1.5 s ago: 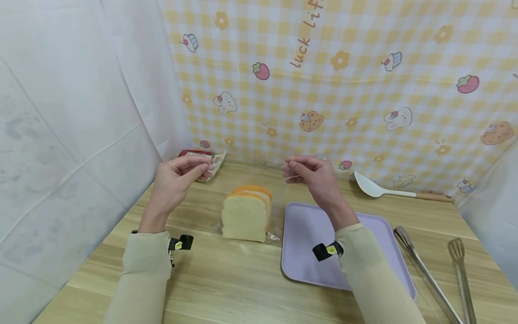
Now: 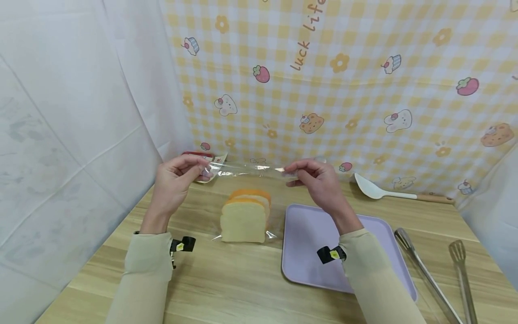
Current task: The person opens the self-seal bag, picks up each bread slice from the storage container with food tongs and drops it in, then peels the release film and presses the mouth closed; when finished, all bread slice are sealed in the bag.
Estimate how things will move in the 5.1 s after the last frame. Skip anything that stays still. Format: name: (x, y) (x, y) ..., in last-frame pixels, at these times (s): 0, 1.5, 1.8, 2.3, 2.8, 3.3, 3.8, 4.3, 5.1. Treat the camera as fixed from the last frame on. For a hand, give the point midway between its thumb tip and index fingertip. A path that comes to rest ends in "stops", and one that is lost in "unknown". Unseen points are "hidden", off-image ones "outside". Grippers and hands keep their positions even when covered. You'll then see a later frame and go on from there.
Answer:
left hand: (202, 165) (206, 165) (204, 163) (211, 167) (212, 176) (213, 176) (210, 177) (212, 177) (205, 176)
right hand: (289, 171) (285, 173) (287, 173) (288, 171) (278, 161) (219, 183) (217, 183) (233, 185) (262, 187)

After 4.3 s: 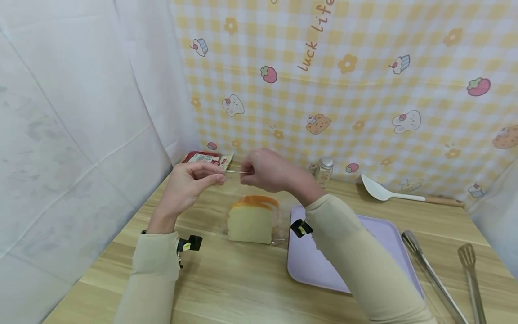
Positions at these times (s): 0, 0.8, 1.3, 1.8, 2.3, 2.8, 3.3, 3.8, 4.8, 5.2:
clear self-seal bag with bread slices: (254, 209) (250, 207) (249, 207) (250, 206) (250, 205) (246, 210) (240, 239) (246, 226) stops
left hand: (219, 176) (213, 175) (209, 175) (208, 173) (207, 172) (200, 174) (197, 185) (224, 177) (230, 188) (228, 185)
right hand: (240, 183) (268, 186) (283, 186) (289, 182) (292, 182) (292, 191) (291, 212) (287, 196) (284, 204) (287, 199)

